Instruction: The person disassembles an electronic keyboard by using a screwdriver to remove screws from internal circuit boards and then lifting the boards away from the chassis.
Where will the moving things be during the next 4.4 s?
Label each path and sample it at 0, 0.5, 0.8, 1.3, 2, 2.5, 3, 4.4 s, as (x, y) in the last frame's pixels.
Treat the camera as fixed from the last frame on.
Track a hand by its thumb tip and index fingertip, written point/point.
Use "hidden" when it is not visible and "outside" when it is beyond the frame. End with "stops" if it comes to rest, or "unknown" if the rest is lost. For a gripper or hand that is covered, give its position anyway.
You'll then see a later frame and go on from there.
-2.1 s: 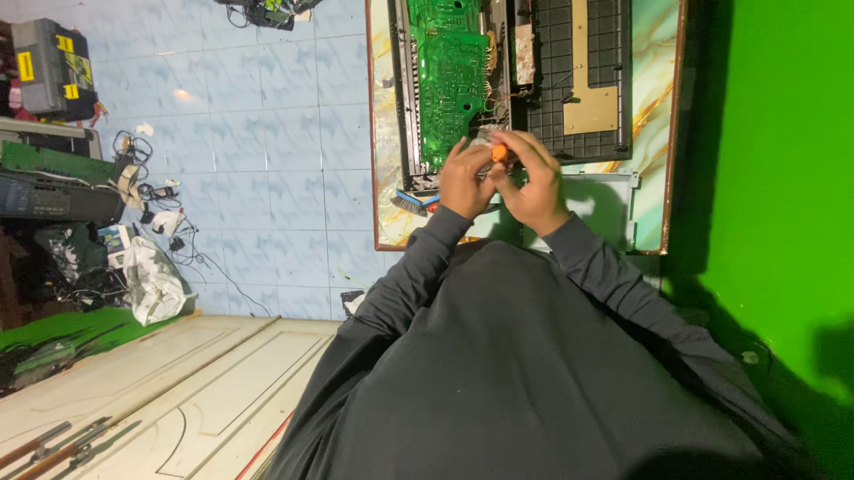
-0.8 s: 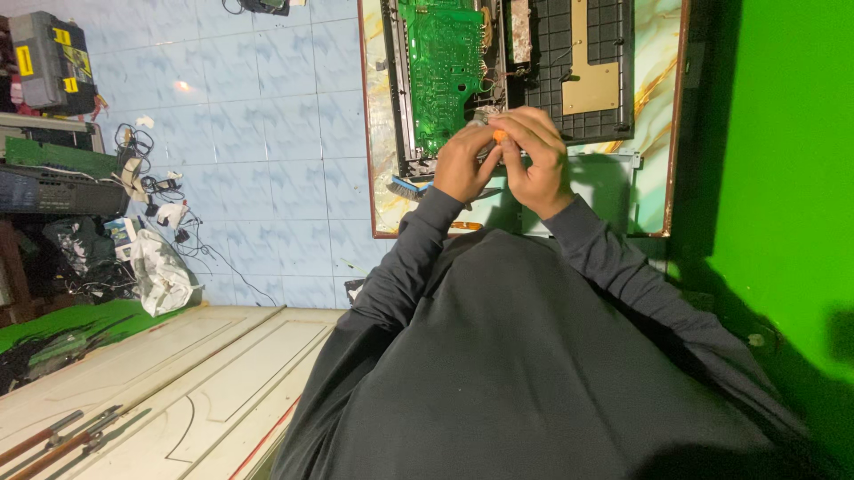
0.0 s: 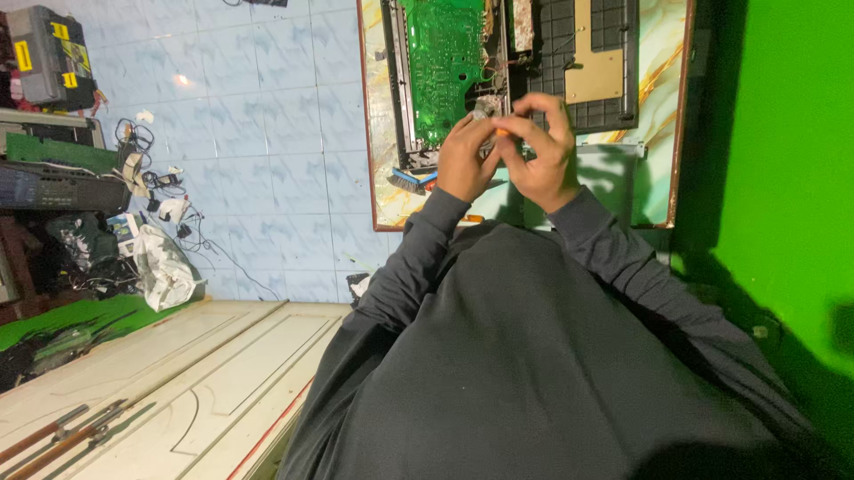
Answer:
orange and black screwdriver: (502, 132) (503, 127) (502, 133) (495, 126) (503, 115) (503, 109) (494, 101) (517, 110)
left hand: (503, 142)/(502, 121) (505, 141)/(501, 114) (503, 144)/(498, 122) (498, 139)/(495, 114) (502, 132)/(498, 107) (503, 131)/(499, 102) (494, 128)/(498, 97) (512, 133)/(516, 106)
right hand: (500, 132)/(501, 119) (496, 131)/(500, 102) (495, 136)/(494, 115) (504, 124)/(492, 108) (506, 116)/(502, 92) (494, 121)/(501, 91) (493, 100)/(488, 79) (517, 113)/(518, 68)

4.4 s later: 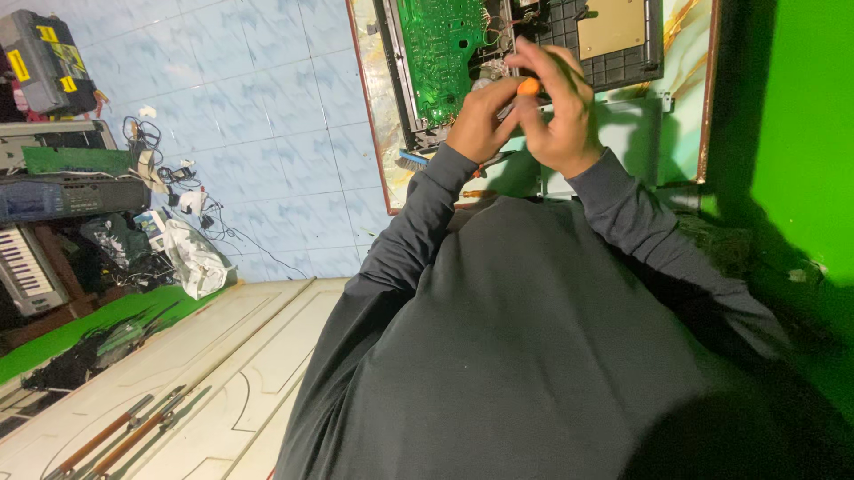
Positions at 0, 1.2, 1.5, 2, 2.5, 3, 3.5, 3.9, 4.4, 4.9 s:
left hand: (523, 110)/(526, 79) (518, 106)/(520, 72) (520, 105)/(517, 82) (523, 101)/(527, 82) (527, 111)/(529, 79) (535, 112)/(542, 85) (528, 113)/(532, 82) (530, 113)/(529, 90) (524, 113)/(527, 85) (523, 103)/(518, 72)
right hand: (527, 96)/(524, 49) (506, 96)/(519, 65) (516, 95)/(519, 68) (530, 84)/(524, 60) (532, 99)/(533, 76) (534, 98)/(538, 82) (532, 111)/(538, 83) (527, 107)/(541, 68) (532, 96)/(521, 66) (524, 87)/(511, 62)

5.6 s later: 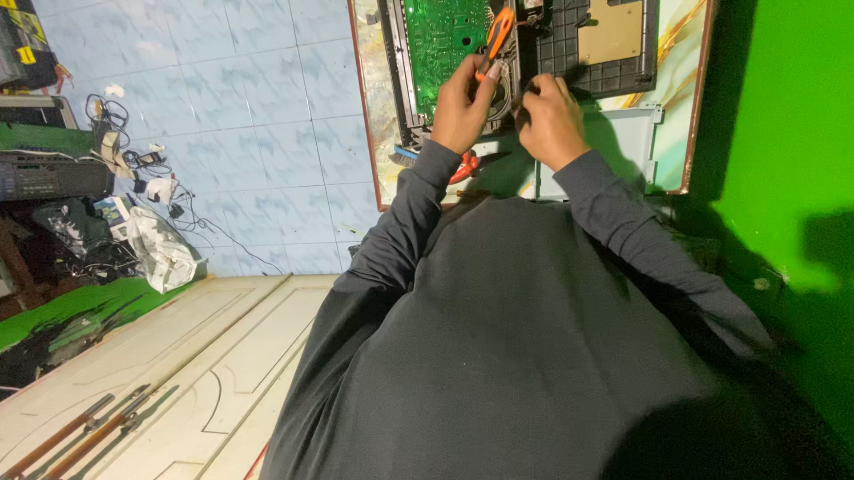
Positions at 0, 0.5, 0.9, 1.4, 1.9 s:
orange and black screwdriver: (494, 44) (489, 78) stops
left hand: (494, 72)/(490, 72) (491, 96)/(486, 102) stops
right hand: (525, 116)/(527, 107) (512, 116)/(516, 112) (513, 108)/(515, 105) stops

